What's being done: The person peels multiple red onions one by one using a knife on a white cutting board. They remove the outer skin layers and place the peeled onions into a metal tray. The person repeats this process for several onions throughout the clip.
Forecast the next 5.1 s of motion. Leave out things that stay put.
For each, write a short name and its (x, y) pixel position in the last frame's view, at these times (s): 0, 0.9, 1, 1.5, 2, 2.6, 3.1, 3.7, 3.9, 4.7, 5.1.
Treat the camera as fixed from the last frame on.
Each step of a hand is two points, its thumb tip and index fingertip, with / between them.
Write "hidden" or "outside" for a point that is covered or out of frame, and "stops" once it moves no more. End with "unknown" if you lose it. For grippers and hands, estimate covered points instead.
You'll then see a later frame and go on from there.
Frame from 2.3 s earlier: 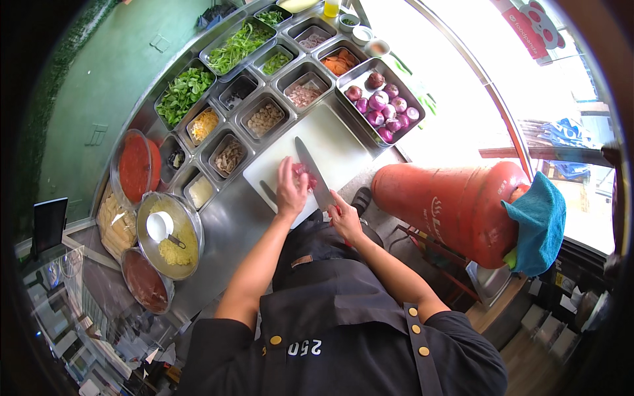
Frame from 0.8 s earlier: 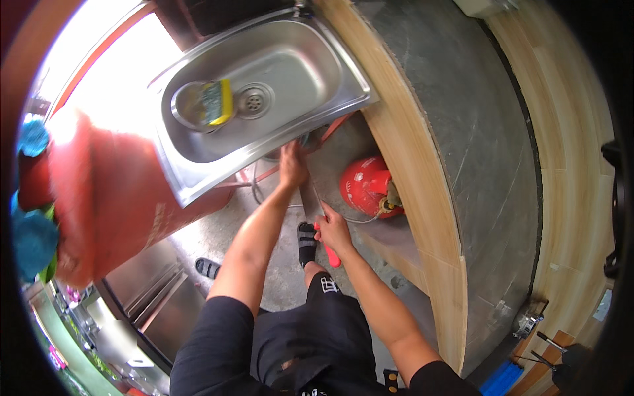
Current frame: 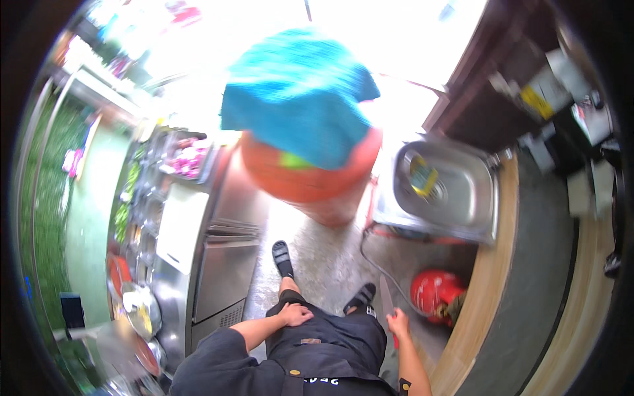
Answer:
chef's knife with red handle: (389, 309) (307, 242) (307, 243) (276, 220) (265, 221) (206, 220) (201, 220) (193, 231) stops
red onion: hidden hidden hidden (185, 147) (157, 181) (172, 231) (167, 235) (175, 232) stops
left hand: (311, 315)/(312, 308) (210, 146)/(206, 141) (211, 147)/(207, 143) (192, 157)/(190, 145) (171, 189)/(167, 180) (175, 228)/(184, 226) (183, 234)/(180, 229) (192, 237)/(185, 231) stops
right hand: (387, 313)/(395, 305) (306, 253)/(316, 244) (300, 247)/(310, 239) (278, 229)/(287, 222) (272, 235)/(284, 235) (212, 231)/(220, 234) (207, 230)/(214, 230) (201, 240)/(207, 237) (202, 240)/(207, 238) (207, 245)/(206, 235) (209, 244)/(207, 236)

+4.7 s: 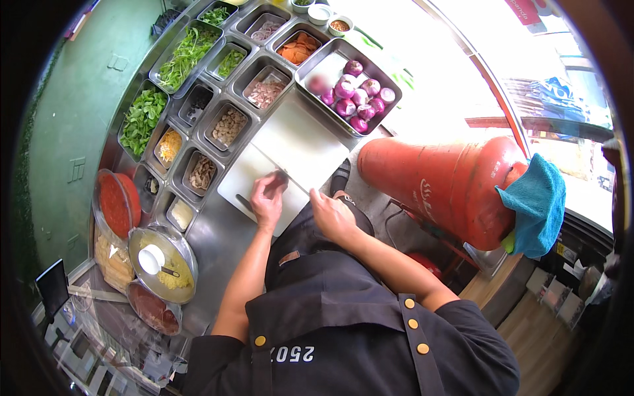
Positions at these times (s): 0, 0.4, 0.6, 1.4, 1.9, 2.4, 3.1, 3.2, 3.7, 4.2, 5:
chef's knife with red handle: (294, 181) (290, 179) (287, 177) (290, 160) (279, 161) (275, 167) (283, 154) (282, 154) (280, 154) (280, 155) (286, 159)
red onion: (277, 181) (278, 182) (275, 180) (265, 185) (271, 185) (266, 189) (274, 183) (273, 183) (266, 184) (274, 184) (254, 189)
left hand: (283, 184)/(277, 176) (284, 185)/(276, 176) (279, 180)/(271, 170) (252, 182)/(265, 176) (260, 183)/(271, 179) (263, 181)/(267, 173) (268, 183)/(271, 174) (268, 183)/(271, 174) (264, 182)/(261, 175) (264, 186)/(266, 177) (242, 194)/(251, 174)
right hand: (319, 207)/(314, 191) (313, 203)/(310, 190) (310, 201)/(307, 189) (290, 180)/(295, 165) (282, 183)/(289, 156) (277, 189)/(286, 161) (284, 175)/(295, 152) (284, 174)/(293, 153) (280, 179)/(290, 154) (286, 176)/(293, 153) (291, 177)/(293, 150)

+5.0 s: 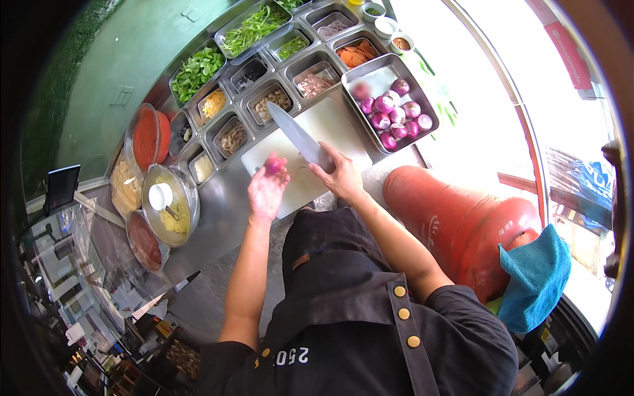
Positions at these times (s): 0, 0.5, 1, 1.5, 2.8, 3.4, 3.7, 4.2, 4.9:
chef's knife with red handle: (312, 150) (287, 153) (291, 156) (287, 158) (290, 151) (292, 149) (293, 150) (297, 148) (306, 142)
red onion: (273, 167) (274, 175) (276, 173) (278, 177) (275, 170) (280, 171) (282, 172) stops
left hand: (261, 168)/(276, 153) (256, 176)/(275, 156) (258, 171)/(276, 163) (264, 172)/(284, 166) (292, 179)/(275, 157) (299, 178)/(275, 160) (300, 177)/(275, 164) (304, 177)/(284, 165) (299, 175)/(282, 158)
right hand: (310, 168)/(321, 145) (292, 172)/(298, 143) (294, 178)/(303, 145) (292, 177)/(302, 154) (297, 171)/(305, 150) (297, 166)/(309, 158) (298, 167)/(309, 158) (297, 167)/(313, 155) (305, 171)/(322, 149)

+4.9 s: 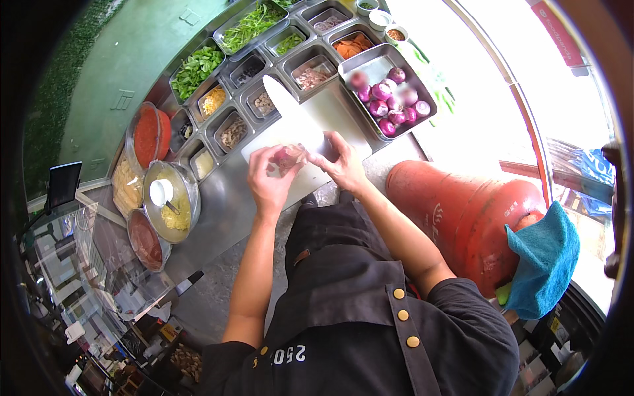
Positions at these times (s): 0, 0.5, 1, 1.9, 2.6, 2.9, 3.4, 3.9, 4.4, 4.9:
chef's knife with red handle: (305, 131) (298, 133) (302, 135) (320, 137) (315, 140) (301, 139) (301, 139) (308, 131) (304, 134) (291, 144)
red onion: (285, 158) (289, 161) (286, 161) (299, 167) (290, 162) (290, 159) (290, 158) (289, 155) (291, 155) (280, 158)
left hand: (299, 164)/(281, 146) (302, 168)/(291, 149) (294, 166)/(287, 152) (291, 151)/(291, 146) (295, 172)/(289, 151) (297, 170)/(285, 147) (297, 167)/(285, 145) stops
right hand: (305, 159)/(321, 138) (297, 155)/(313, 142) (301, 153)/(317, 145) (324, 150)/(334, 140) (321, 156)/(329, 138) (310, 158)/(315, 135) (310, 159)/(314, 135) (314, 154)/(323, 134) (306, 155)/(317, 127) (299, 160)/(311, 138)

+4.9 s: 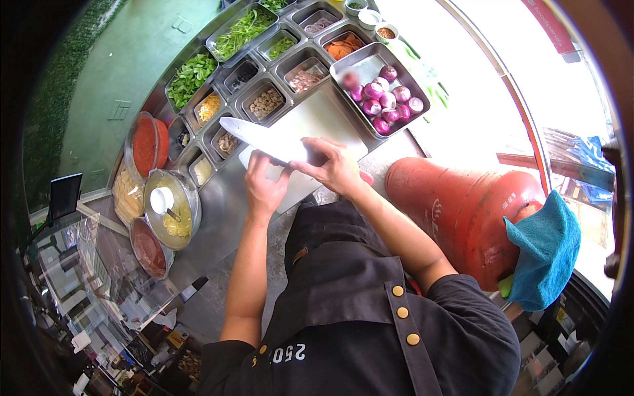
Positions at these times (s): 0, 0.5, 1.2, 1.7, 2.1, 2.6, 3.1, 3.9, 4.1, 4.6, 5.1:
chef's knife with red handle: (286, 148) (298, 135) (292, 138) (310, 140) (299, 137) (275, 136) (274, 132) (282, 123) (276, 126) (273, 133) (278, 121)
red onion: (276, 161) (283, 156) (278, 162) (268, 165) (265, 162) (264, 161) (266, 159) (262, 154) stops
left hand: (292, 167)/(281, 148) (294, 164)/(274, 148) (289, 165)/(271, 156) (261, 170)/(267, 158) (249, 172)/(260, 152) (242, 168)/(261, 150) (246, 169)/(264, 151) (246, 164)/(263, 145) stops
right hand: (295, 163)/(305, 140) (296, 165)/(310, 128) (298, 159)/(311, 142) (308, 155)/(321, 136) (309, 154)/(313, 139) (286, 159)/(291, 127) (282, 161)/(291, 121) (282, 155)/(294, 113) (282, 155)/(292, 115) (279, 152)/(288, 120) (280, 149)/(293, 110)

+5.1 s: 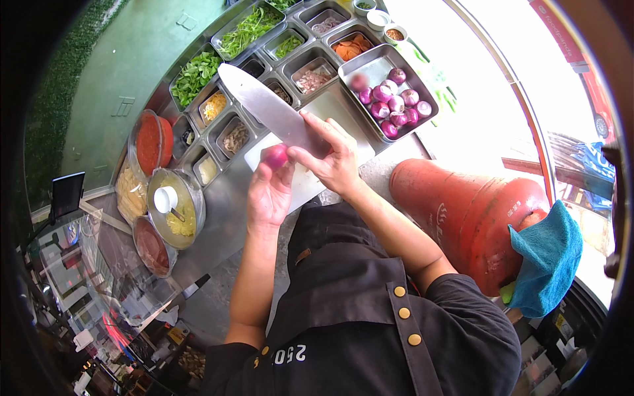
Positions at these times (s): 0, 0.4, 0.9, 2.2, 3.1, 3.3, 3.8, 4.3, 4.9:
chef's knife with red handle: (286, 124) (283, 127) (285, 124) (287, 132) (284, 138) (285, 135) (282, 138) (286, 119) (278, 134)
left hand: (256, 167)/(274, 147) (259, 167)/(273, 148) (262, 171)/(272, 147) (265, 174)/(272, 153) (262, 167)/(268, 152) (260, 170)/(268, 157) (262, 170)/(266, 155) (263, 176)/(259, 150) (268, 178)/(265, 157)
right hand: (288, 153)/(302, 113) (288, 153)/(300, 119) (294, 148)/(303, 115) (292, 164)/(303, 116) (291, 166)/(300, 126) (293, 164)/(304, 121) (291, 160)/(299, 128) (294, 150)/(302, 107) (292, 161)/(295, 116)

